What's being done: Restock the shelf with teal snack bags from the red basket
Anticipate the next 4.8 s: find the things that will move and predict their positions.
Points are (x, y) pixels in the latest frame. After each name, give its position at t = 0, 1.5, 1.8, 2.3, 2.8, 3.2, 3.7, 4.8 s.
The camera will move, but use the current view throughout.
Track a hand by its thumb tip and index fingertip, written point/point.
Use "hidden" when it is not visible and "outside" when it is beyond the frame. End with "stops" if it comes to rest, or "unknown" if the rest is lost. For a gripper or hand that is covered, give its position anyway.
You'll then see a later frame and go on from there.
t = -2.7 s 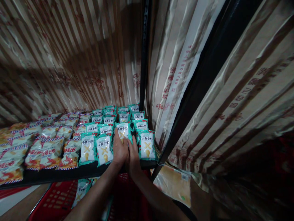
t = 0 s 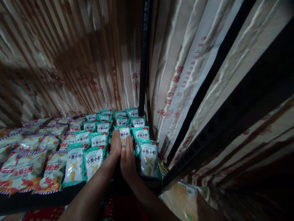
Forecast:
teal snack bag: (94, 163) (94, 163) (94, 163) (94, 163) (94, 163) (94, 163) (98, 163) (102, 162)
left hand: (117, 130)/(121, 131) (116, 128)/(116, 125) (117, 126)/(120, 126) (115, 122)/(118, 122) (111, 122)/(112, 119) (86, 150)/(88, 141) (96, 155)/(92, 143) (100, 160)/(101, 147)
right hand: (124, 149)/(128, 138) (122, 145)/(126, 131) (121, 144)/(124, 133) unknown

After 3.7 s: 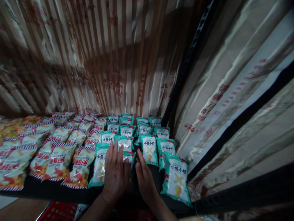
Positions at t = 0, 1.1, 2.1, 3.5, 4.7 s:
teal snack bag: (124, 169) (126, 168) (128, 169) (132, 165) (132, 161)
left hand: (126, 161)/(125, 148) (129, 167)/(131, 154) (130, 167)/(125, 150) (133, 155)/(120, 142) (128, 143)/(121, 135)
right hand: (137, 164)/(138, 151) (136, 161)/(136, 149) (137, 161)/(139, 149) (146, 158)/(148, 146) (138, 165)/(139, 149)

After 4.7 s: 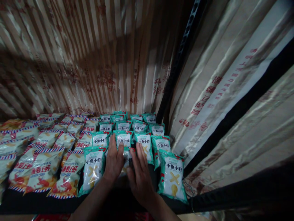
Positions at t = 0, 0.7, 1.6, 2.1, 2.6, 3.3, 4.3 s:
teal snack bag: (125, 162) (124, 164) (124, 162) (124, 162) (126, 160) (126, 158) (125, 154)
left hand: (120, 143)/(114, 134) (125, 124)/(124, 120) (122, 119)/(121, 119) (123, 125)/(123, 120) (126, 167)/(121, 153) (122, 157)/(117, 145) (123, 153)/(115, 143)
right hand: (131, 167)/(132, 150) (127, 166)/(128, 150) (127, 162)/(126, 150) (127, 163)/(124, 151) (133, 162)/(128, 153) (131, 170)/(130, 154) (130, 169)/(128, 153)

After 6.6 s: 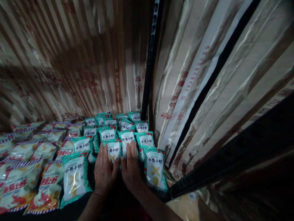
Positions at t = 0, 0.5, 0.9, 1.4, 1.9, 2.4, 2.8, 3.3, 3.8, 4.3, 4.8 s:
teal snack bag: (75, 179) (75, 179) (75, 179) (75, 179) (73, 175) (76, 167) (83, 164) (85, 160) (90, 158) (90, 157) (88, 158)
left hand: (116, 158)/(105, 145) (117, 159)/(106, 145) (112, 161)/(107, 147) (114, 159)/(110, 146) (89, 177)/(75, 165) (83, 172)/(67, 161) (85, 162)/(69, 153) (88, 156)/(71, 150) (91, 157)/(75, 149) (90, 156)/(78, 148) (90, 156)/(75, 149)
right hand: (124, 157)/(128, 144) (124, 160)/(129, 145) (119, 166)/(122, 150) (118, 168)/(118, 153) (117, 168)/(113, 154) (113, 167)/(111, 153) (114, 167)/(111, 153) (114, 167)/(111, 152) (113, 167)/(111, 153) (111, 167)/(110, 153) (110, 168)/(109, 153)

